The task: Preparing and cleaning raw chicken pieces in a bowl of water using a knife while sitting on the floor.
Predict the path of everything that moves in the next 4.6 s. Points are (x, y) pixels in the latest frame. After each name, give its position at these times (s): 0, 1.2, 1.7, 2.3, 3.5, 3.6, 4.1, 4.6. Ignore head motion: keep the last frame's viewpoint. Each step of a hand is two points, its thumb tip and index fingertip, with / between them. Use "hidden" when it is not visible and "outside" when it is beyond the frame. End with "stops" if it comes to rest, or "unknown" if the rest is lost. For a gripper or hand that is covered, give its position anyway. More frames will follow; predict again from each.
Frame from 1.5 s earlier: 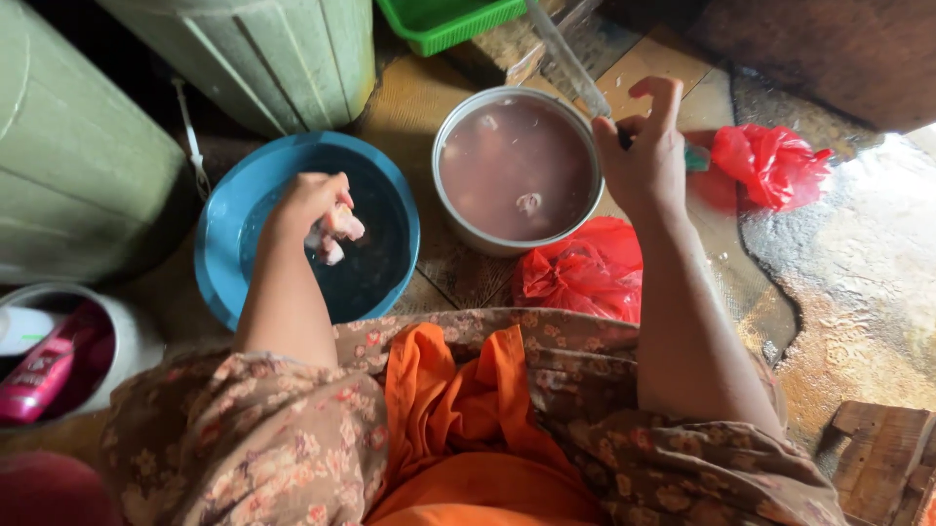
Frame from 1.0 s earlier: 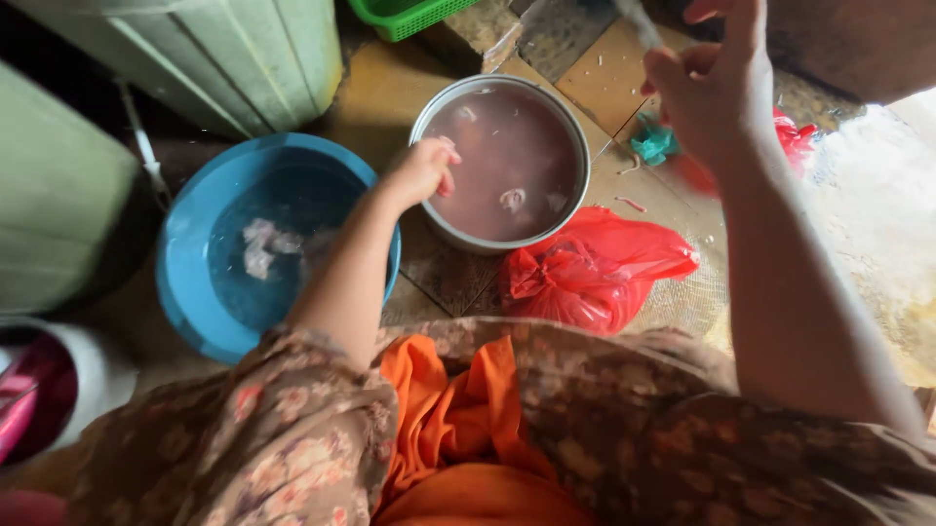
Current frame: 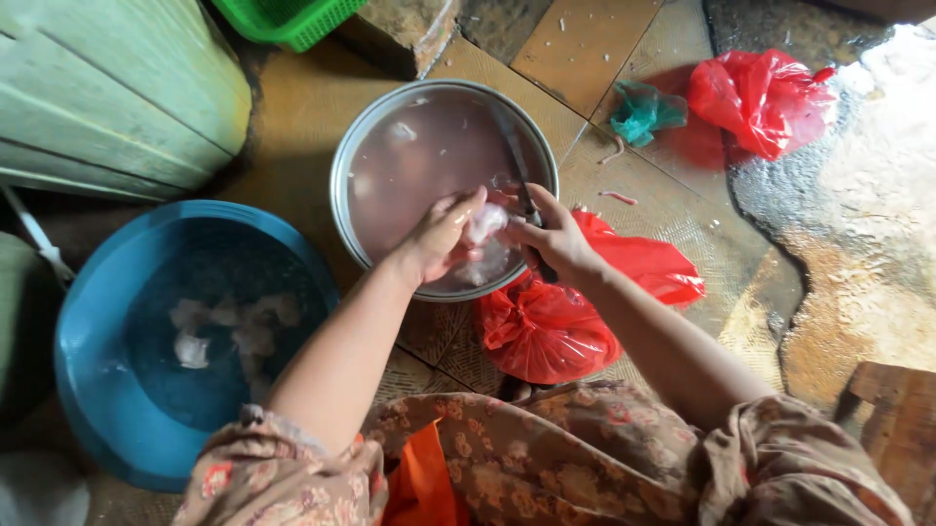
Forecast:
black-handled kitchen knife: (524, 193) (547, 173) (480, 211) (500, 190) hidden hidden (533, 191) (535, 204)
raw chicken piece: (484, 224) (539, 115) (555, 156) (542, 179) (528, 159) (546, 149) (549, 180) (489, 227)
left hand: (483, 198)/(496, 208) (475, 200)/(482, 176) (492, 193)/(492, 221) (484, 221)/(499, 232) (445, 201)/(450, 176) (450, 194)/(455, 171) (474, 202)/(486, 205) (459, 210)/(460, 234)
right hand: (507, 237)/(504, 200) (569, 198)/(550, 176) (519, 233)/(508, 195) (526, 220)/(504, 196) (566, 210)/(562, 187) (528, 233)/(518, 208) (511, 229)/(505, 223) (523, 232)/(539, 192)

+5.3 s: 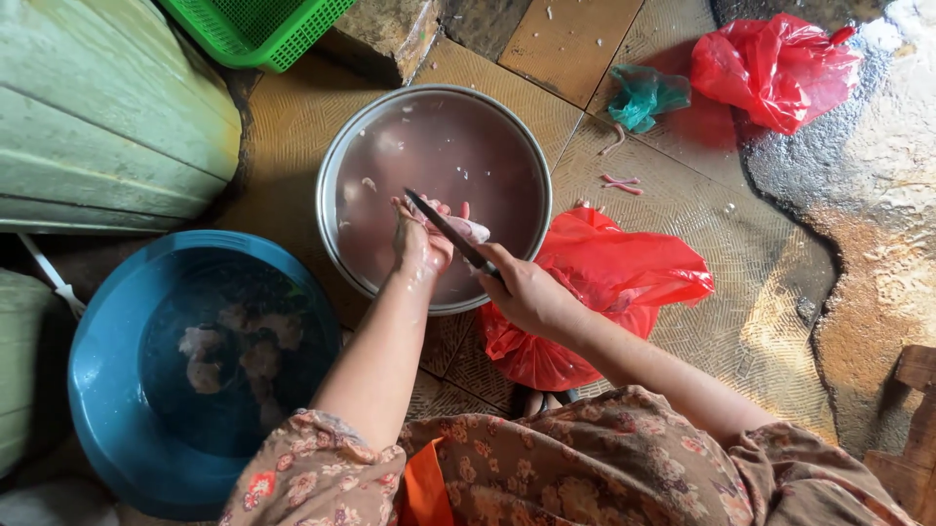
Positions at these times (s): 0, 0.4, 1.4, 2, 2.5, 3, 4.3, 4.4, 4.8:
black-handled kitchen knife: (458, 240) (455, 236) (433, 206) (450, 189) (518, 159) (472, 199) (557, 180) (543, 175) (495, 218)
raw chicken piece: (461, 228) (461, 230) (450, 218) (471, 242) (467, 227) (478, 241) (444, 227) (442, 246) (439, 259)
left hand: (390, 198)/(424, 200) (386, 199)/(424, 205) (405, 196)/(438, 197) (450, 189)/(468, 209) (430, 178)/(463, 201) (438, 183)/(470, 200) (422, 179)/(447, 183) (439, 211)/(438, 202) (430, 198)/(442, 208)
right hand: (481, 279)/(478, 251) (483, 279)/(483, 247) (466, 255)/(469, 214) (484, 233)/(486, 194) (545, 192)/(536, 166) (502, 223)/(484, 196) (565, 191)/(558, 174) (558, 197)/(547, 184) (509, 235)/(492, 229)

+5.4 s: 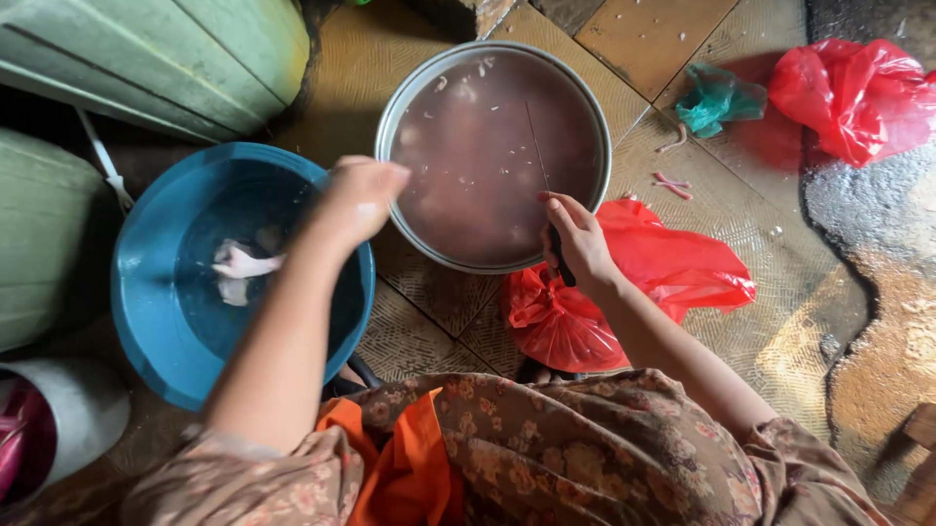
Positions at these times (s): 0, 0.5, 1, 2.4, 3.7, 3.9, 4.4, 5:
black-handled kitchen knife: (546, 187) (543, 189) (543, 193) (537, 186) (489, 196) (488, 203) (485, 192) (475, 175)
raw chicken piece: hidden hidden (473, 190) (456, 182) (476, 211) (484, 203) (488, 199) (489, 195)
left hand: (397, 171)/(396, 179) (449, 205)/(438, 195) (477, 169)/(476, 175) (443, 165)/(445, 138) (430, 163)/(466, 180) (418, 164)/(449, 183) (433, 165)/(473, 173) (442, 158)/(483, 177)
right hand: (552, 203)/(536, 199) (553, 206)/(536, 205) (554, 207)/(535, 207) (548, 206)/(531, 201) (516, 240)/(514, 203) (514, 249)/(512, 217) (509, 243)/(507, 208) (510, 237)/(515, 186)

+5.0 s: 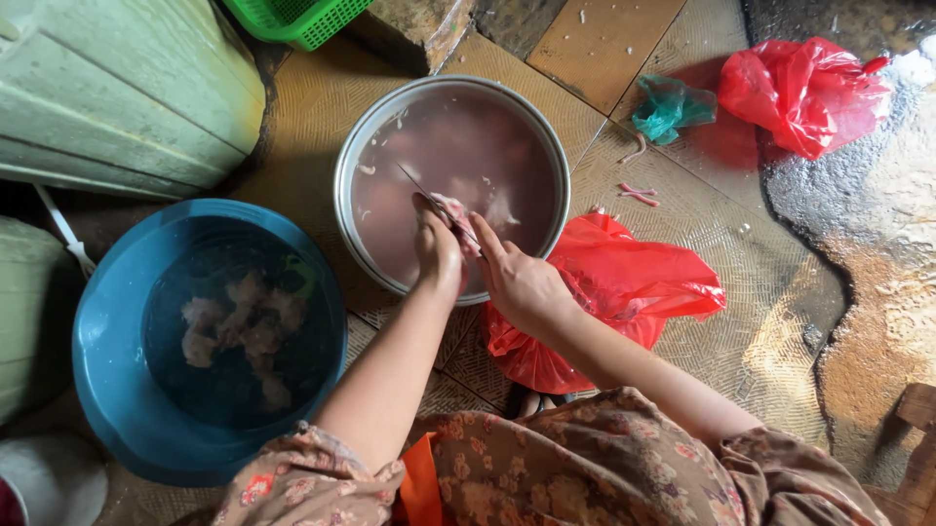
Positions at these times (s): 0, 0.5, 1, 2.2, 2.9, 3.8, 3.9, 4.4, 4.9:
black-handled kitchen knife: (440, 206) (464, 207) (470, 187) (565, 207) (522, 209) (450, 235) (449, 232) (467, 204) (530, 156)
raw chicken piece: (458, 222) (482, 240) (489, 247) (453, 203) (483, 245) (479, 236) (483, 239) (479, 256) (504, 242)
left hand: (407, 190)/(450, 205) (438, 198)/(472, 217) (461, 203)/(476, 226) (449, 212)/(420, 213) (472, 197)/(495, 210) (455, 184)/(476, 212) (457, 187)/(478, 217) (463, 191)/(495, 227) (504, 259)/(518, 238)
right hand: (481, 265)/(482, 214) (486, 241)/(488, 202) (502, 234)/(505, 193) (565, 186)/(585, 156) (496, 245)/(494, 251) (492, 258)/(482, 210) (493, 259)/(482, 215) (507, 243)/(496, 212) (556, 201)/(543, 177)

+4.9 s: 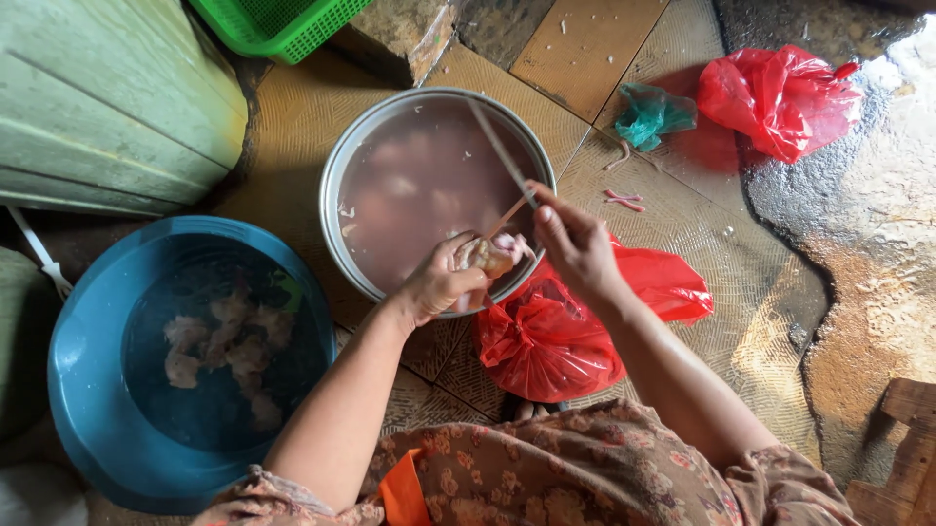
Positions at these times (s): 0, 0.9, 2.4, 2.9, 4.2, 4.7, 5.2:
black-handled kitchen knife: (513, 172) (624, 165) (531, 217) (506, 219) (535, 208) (525, 203) (446, 240)
raw chicken piece: (490, 257) (210, 315) (231, 338) stops
raw chicken piece: hidden hidden (462, 228) (458, 242) (487, 254) (456, 261) (457, 243)
left hand: (490, 274)/(504, 252) (235, 288)/(239, 288) (456, 240)/(453, 213) (457, 246)/(466, 225) (456, 211)/(485, 236) (469, 217)/(489, 202) (474, 212)/(478, 181)
right hand: (540, 216)/(527, 192) (625, 179)/(609, 199) (546, 237)/(522, 233) (527, 243)/(502, 230) (504, 251)/(505, 238) (498, 262)/(502, 236) (490, 280)/(485, 231)

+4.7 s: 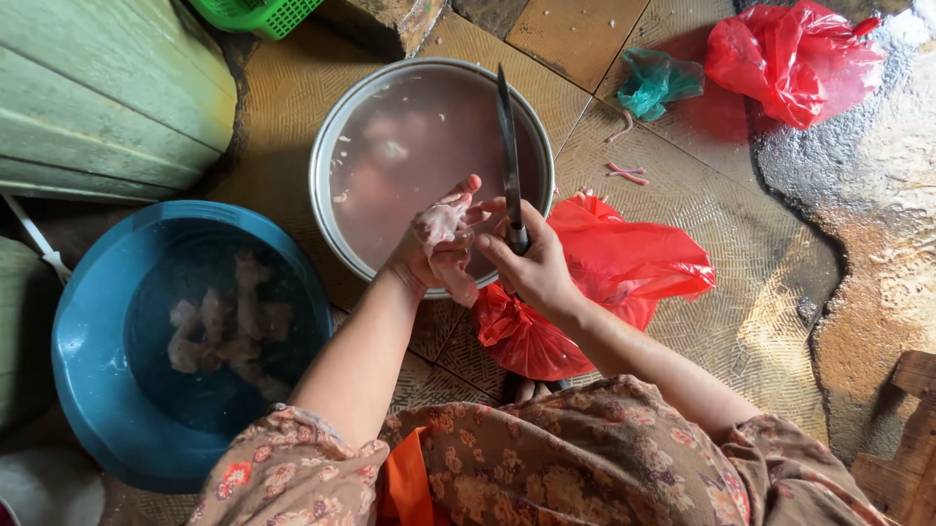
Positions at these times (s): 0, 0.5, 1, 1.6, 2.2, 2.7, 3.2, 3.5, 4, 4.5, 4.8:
black-handled kitchen knife: (512, 178) (429, 219) (433, 237) (510, 188) (447, 255) (528, 192) (550, 176) (559, 174) (550, 174) stops
raw chicken piece: (446, 241) (445, 222) (442, 220) (462, 221) (448, 206) (462, 222) (491, 214) (502, 210) (487, 211) stops
left hand: (457, 195)/(479, 180) (459, 190)/(465, 158) (460, 190)/(466, 155) (430, 151)/(463, 157) (425, 162)/(414, 131) (439, 159)/(434, 144) (459, 171)/(453, 150) (495, 208)/(502, 198) (462, 201)/(478, 185) (459, 186)/(482, 195) (455, 188)/(480, 190)
right hand: (485, 240)/(490, 213) (475, 258)/(471, 208) (474, 271)/(467, 218) (526, 213)/(499, 191) (488, 275)/(473, 240) (491, 258)/(499, 205) (510, 222)/(501, 207) (512, 220)/(509, 203) (505, 227)/(504, 196) (507, 229)/(503, 206) (505, 230)/(499, 209)

